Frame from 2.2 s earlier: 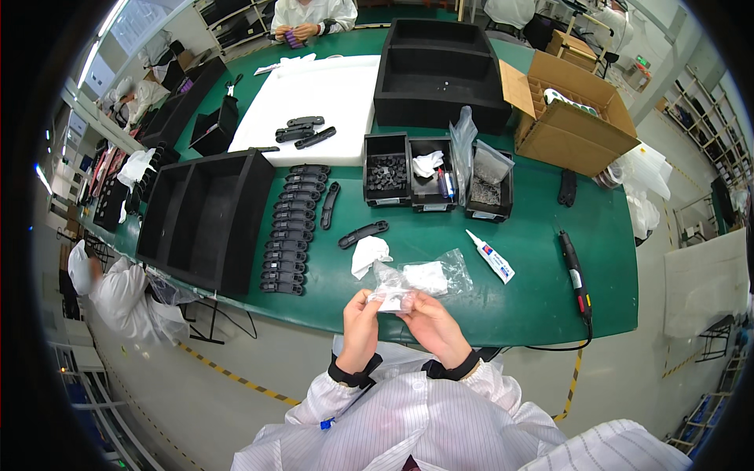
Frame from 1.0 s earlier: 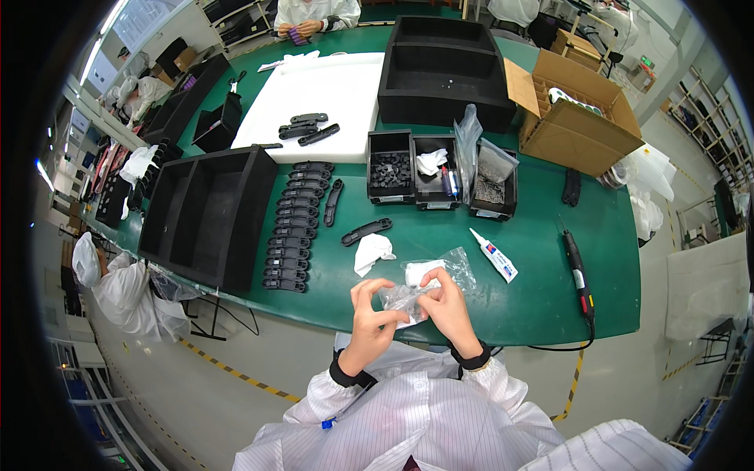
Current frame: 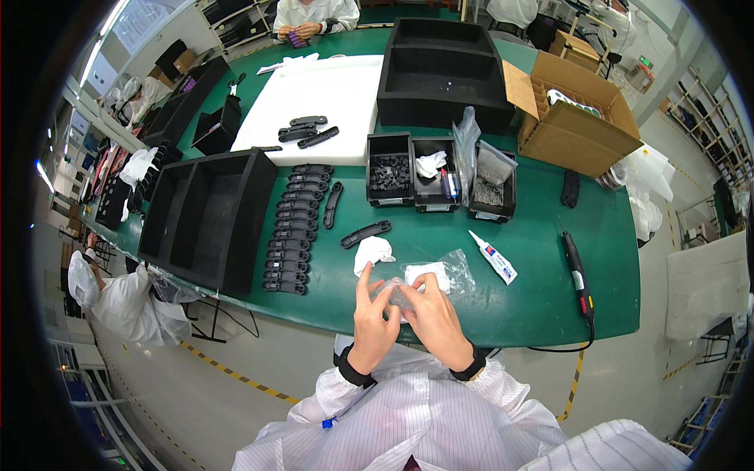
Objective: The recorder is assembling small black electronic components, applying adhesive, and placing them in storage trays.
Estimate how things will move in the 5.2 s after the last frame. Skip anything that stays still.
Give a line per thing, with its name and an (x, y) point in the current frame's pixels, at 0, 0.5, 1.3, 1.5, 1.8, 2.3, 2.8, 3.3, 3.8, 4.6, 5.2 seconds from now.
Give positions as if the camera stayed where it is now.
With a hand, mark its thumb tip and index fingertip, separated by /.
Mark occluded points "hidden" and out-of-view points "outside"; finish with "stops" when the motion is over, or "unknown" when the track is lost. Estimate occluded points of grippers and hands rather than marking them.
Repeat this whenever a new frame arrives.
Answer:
small crumpled clear bag with white label: (397, 296) (392, 277) (392, 273) (391, 270) (419, 244) (431, 169) stops
labelled clear zip bag of metal springs: (494, 165) (494, 165) (494, 165) (494, 165) (494, 165) (494, 165) (493, 164) (506, 168) (527, 238) (516, 277) (515, 275)
left hand: (387, 306)/(395, 284) (384, 289)/(388, 269) (379, 282)/(383, 266) (379, 280)/(383, 264) (368, 291)/(376, 274) (365, 298)/(367, 291) stops
right hand: (407, 310)/(402, 289) (405, 292)/(404, 280) (415, 293)/(408, 284) (416, 287)/(410, 280) (447, 250)/(443, 245) (432, 187)/(437, 183) (506, 166)/(507, 157) (530, 163)/(526, 161) (540, 203)/(534, 207) (534, 252)/(515, 251) (519, 233)/(515, 251)

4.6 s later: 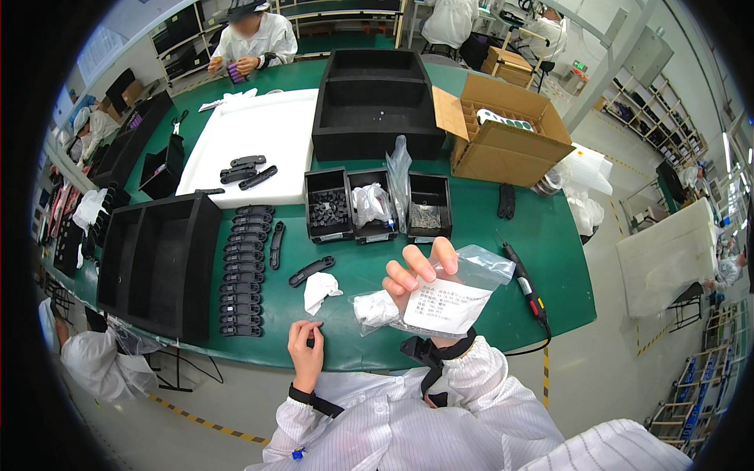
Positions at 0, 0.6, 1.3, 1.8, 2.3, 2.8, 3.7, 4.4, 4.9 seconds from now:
labelled clear zip bag of metal springs: (455, 297) (453, 294) (450, 292) (452, 291) (454, 290) (440, 213) (423, 191) (417, 207) (417, 207)
right hand: (470, 271)/(451, 273) (453, 256)/(452, 272) (451, 248)/(448, 270) unknown

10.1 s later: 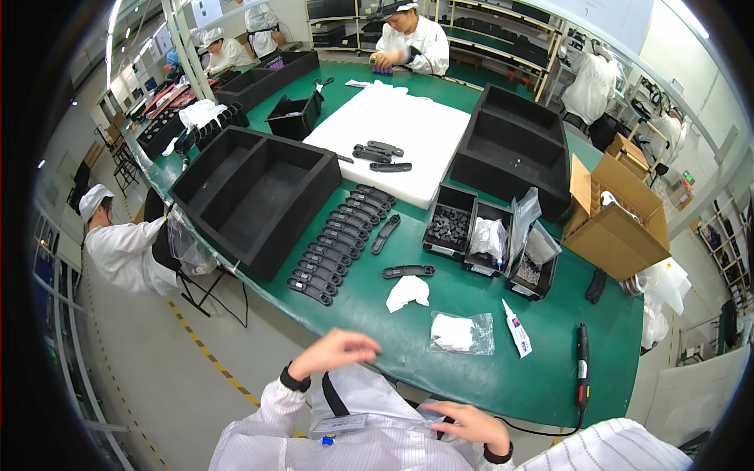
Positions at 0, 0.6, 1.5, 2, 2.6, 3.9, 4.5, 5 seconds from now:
curved black plastic component: (390, 167) (390, 167) (390, 167) (401, 173) (393, 164) (399, 334) (401, 351) (409, 374)
tiny metal spring: hidden hidden hidden hidden hidden hidden (480, 336) (458, 376)
left hand: (371, 356)/(378, 349) (391, 280)/(394, 264) (398, 224)/(398, 208) (390, 174)/(392, 174) (395, 163)/(389, 158) (401, 335)/(401, 318) (408, 363)/(397, 331) (416, 395)/(409, 358)
right hand: (433, 426)/(426, 407) (464, 399)/(462, 387) (503, 378)/(502, 370) (539, 364)/(538, 354) (508, 242)/(504, 239) (498, 249)/(500, 247) (489, 333)/(486, 335) (466, 377)/(463, 360)

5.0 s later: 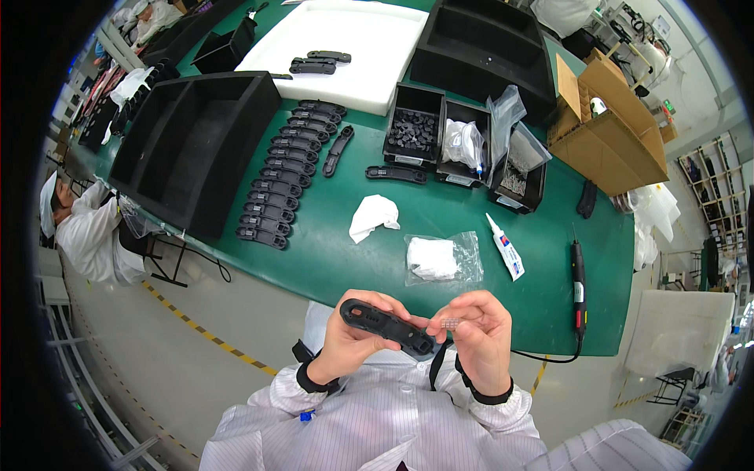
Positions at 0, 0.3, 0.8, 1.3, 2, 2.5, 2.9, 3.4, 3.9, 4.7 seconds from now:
curved black plastic component: (388, 327) (389, 330) (390, 329) (396, 323) (406, 322) (405, 315) (405, 314) (408, 313) (408, 310) (402, 325)
tiny metal spring: (449, 324) (450, 326) (438, 325) (433, 329) (396, 328) hidden hidden hidden hidden hidden
left hand: (401, 350)/(384, 306) (405, 350)/(387, 310) (408, 350)/(389, 313) (410, 342)/(395, 303) (410, 338)/(403, 307) (397, 320)/(409, 297) (393, 315)/(405, 294) (395, 317)/(410, 291) (395, 312)/(410, 288) (393, 327)/(382, 315)
right hand: (459, 325)/(452, 302) (459, 325)/(452, 311) (450, 324)/(453, 327) (439, 332)/(443, 324) (407, 335)/(408, 323) (411, 328)/(415, 313) (410, 326)/(413, 314) (410, 330)/(413, 315) (410, 323)/(411, 310) (419, 335)/(435, 315)

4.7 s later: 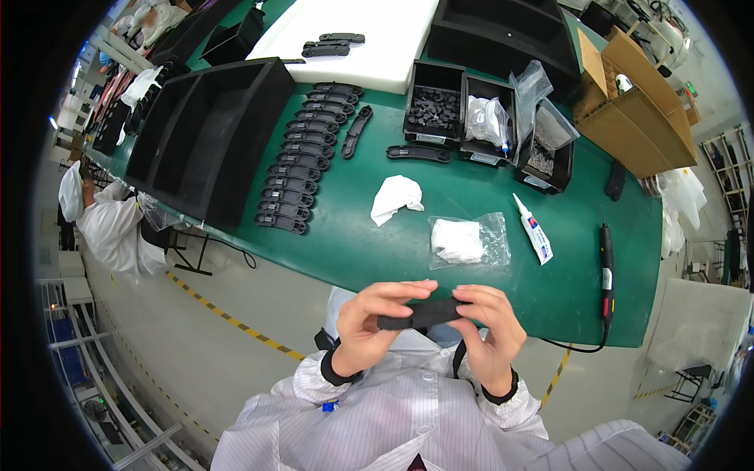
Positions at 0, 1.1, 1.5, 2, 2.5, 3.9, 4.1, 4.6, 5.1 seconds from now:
curved black plastic component: (423, 313) (409, 275) (412, 277) (409, 264) (413, 272) (397, 259) (363, 222) (354, 186) (346, 185)
small black plastic button: hidden hidden (427, 112) (411, 151) (403, 276) hidden hidden hidden hidden
left hand: (414, 315)/(402, 302) (387, 263)/(387, 254) (394, 263)/(394, 256) (386, 259)/(388, 252) (406, 286)/(411, 259) (371, 258)/(378, 243) (338, 231)/(341, 219) (330, 192)/(327, 182) (326, 189)/(324, 181)
right hand: (442, 323)/(458, 302) (463, 166)/(466, 159) (431, 121)/(432, 123) (418, 155)/(422, 152) (414, 281)/(412, 270) (439, 277)/(430, 267) (449, 279)/(442, 268) (448, 284)/(442, 274) (448, 287)/(442, 279)

